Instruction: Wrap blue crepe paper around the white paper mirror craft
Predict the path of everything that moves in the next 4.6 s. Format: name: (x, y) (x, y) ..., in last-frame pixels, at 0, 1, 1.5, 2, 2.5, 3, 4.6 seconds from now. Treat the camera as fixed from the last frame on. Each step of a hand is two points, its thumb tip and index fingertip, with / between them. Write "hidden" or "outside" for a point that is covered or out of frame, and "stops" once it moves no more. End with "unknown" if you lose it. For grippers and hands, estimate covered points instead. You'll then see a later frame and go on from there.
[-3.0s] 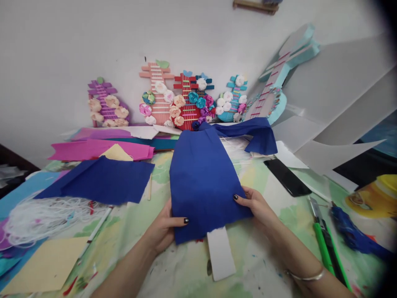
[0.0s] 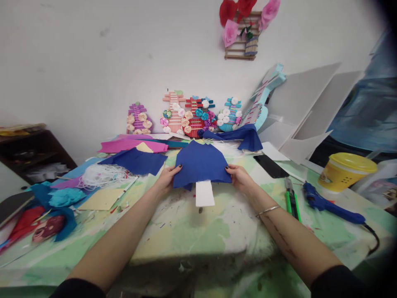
white paper mirror craft wrapped in blue crepe paper: (201, 166) (199, 183) (176, 108) (206, 185) (207, 191) (208, 193) (208, 195)
left hand: (184, 168)/(185, 167) (176, 166)/(178, 164) (161, 97)/(161, 99) (184, 190)/(196, 183) (192, 235)/(221, 219) (186, 241)/(209, 236) (192, 175)/(192, 172)
right hand: (223, 170)/(222, 167) (222, 174)/(217, 169) (238, 152)/(232, 152) (237, 157)/(230, 166) (228, 181)/(226, 176) (234, 186)/(225, 180) unknown

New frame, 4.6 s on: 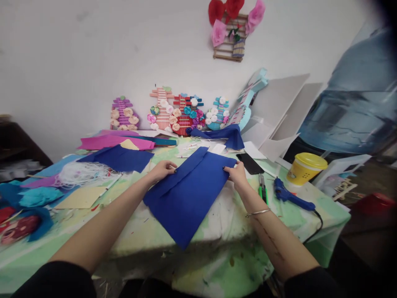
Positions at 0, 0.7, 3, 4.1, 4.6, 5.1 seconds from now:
left hand: (177, 172)/(177, 169) (176, 207)/(182, 211) (196, 228)/(200, 221) (196, 221)/(201, 216) stops

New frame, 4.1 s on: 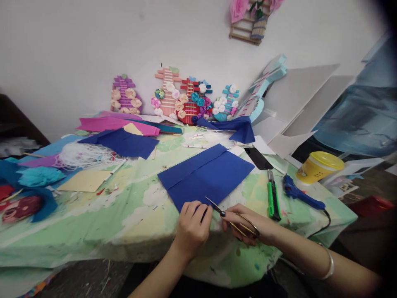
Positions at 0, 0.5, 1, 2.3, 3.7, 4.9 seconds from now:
gold-handled scissors: (231, 219) (229, 219) (228, 216) (227, 219) (226, 210) (226, 210)
left hand: (209, 214)/(214, 208) (209, 214)/(213, 208) (209, 213)/(213, 207) (209, 212)/(213, 207) (200, 210)/(205, 202) (201, 212)/(211, 206)
right hand: (220, 217)/(225, 230) (218, 216)/(222, 228) (219, 217)/(224, 225) (218, 212)/(222, 232) (214, 201)/(220, 228) (215, 193)/(220, 231)

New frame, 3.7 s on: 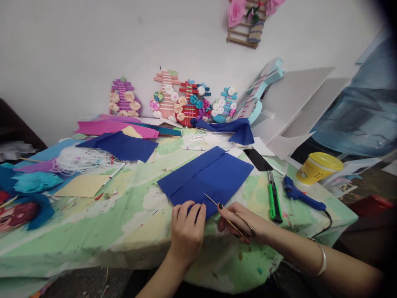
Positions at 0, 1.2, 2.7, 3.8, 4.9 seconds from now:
gold-handled scissors: (227, 214) (227, 213) (221, 202) (216, 200) (218, 198)
left hand: (201, 214)/(206, 206) (203, 216)/(212, 210) (207, 216)/(216, 209) (203, 219)/(213, 207) (187, 200)/(194, 193)
right hand: (215, 204)/(222, 232) (216, 196)/(221, 235) (208, 195)/(227, 218) (205, 198)/(223, 210) (207, 190)/(213, 216)

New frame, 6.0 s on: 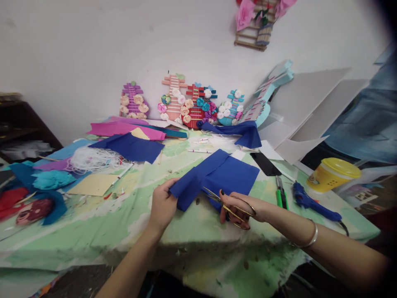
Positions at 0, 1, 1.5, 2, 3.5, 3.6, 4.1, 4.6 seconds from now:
gold-handled scissors: (227, 204) (215, 198) (214, 197) (214, 196) (208, 191) (207, 190) (204, 189) (201, 185)
left hand: (181, 187)/(187, 181) (203, 226)/(216, 216) (193, 228)/(202, 201) (192, 201)/(196, 195) stops
right hand: (218, 191)/(223, 223) (203, 194)/(221, 210) (202, 195)/(220, 208) (202, 191)/(221, 208) (196, 188)/(214, 199) (196, 186)/(214, 198) (193, 188)/(211, 195) (190, 186)/(208, 191)

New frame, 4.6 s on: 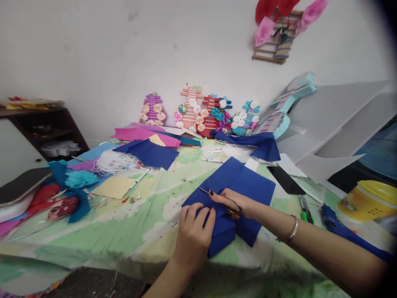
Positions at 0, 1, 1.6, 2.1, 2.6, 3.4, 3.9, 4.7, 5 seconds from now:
white paper mirror craft wrapped in blue crepe paper: (231, 193) (234, 193) (236, 195) (236, 195) (240, 196) (232, 180) stops
gold-handled scissors: (220, 199) (218, 203) (248, 200) (291, 210) (281, 212) stops
small blue crepe paper offcut: hidden hidden (176, 175) (168, 154) (167, 157) stops
left hand: (210, 219)/(216, 210) (211, 223)/(216, 213) (171, 171)/(170, 169) (178, 159)/(177, 150) (213, 193)/(221, 187) (211, 181)/(213, 176) (216, 190)/(219, 184) (223, 196)/(226, 190) (224, 195)/(224, 192)
right hand: (207, 198)/(226, 206) (206, 202)/(225, 210) (238, 191)/(237, 214) (282, 207)/(290, 216) (266, 194)/(274, 183) (253, 170)/(255, 162) (248, 179)/(246, 170) (233, 201)/(224, 183) (233, 201)/(224, 184)

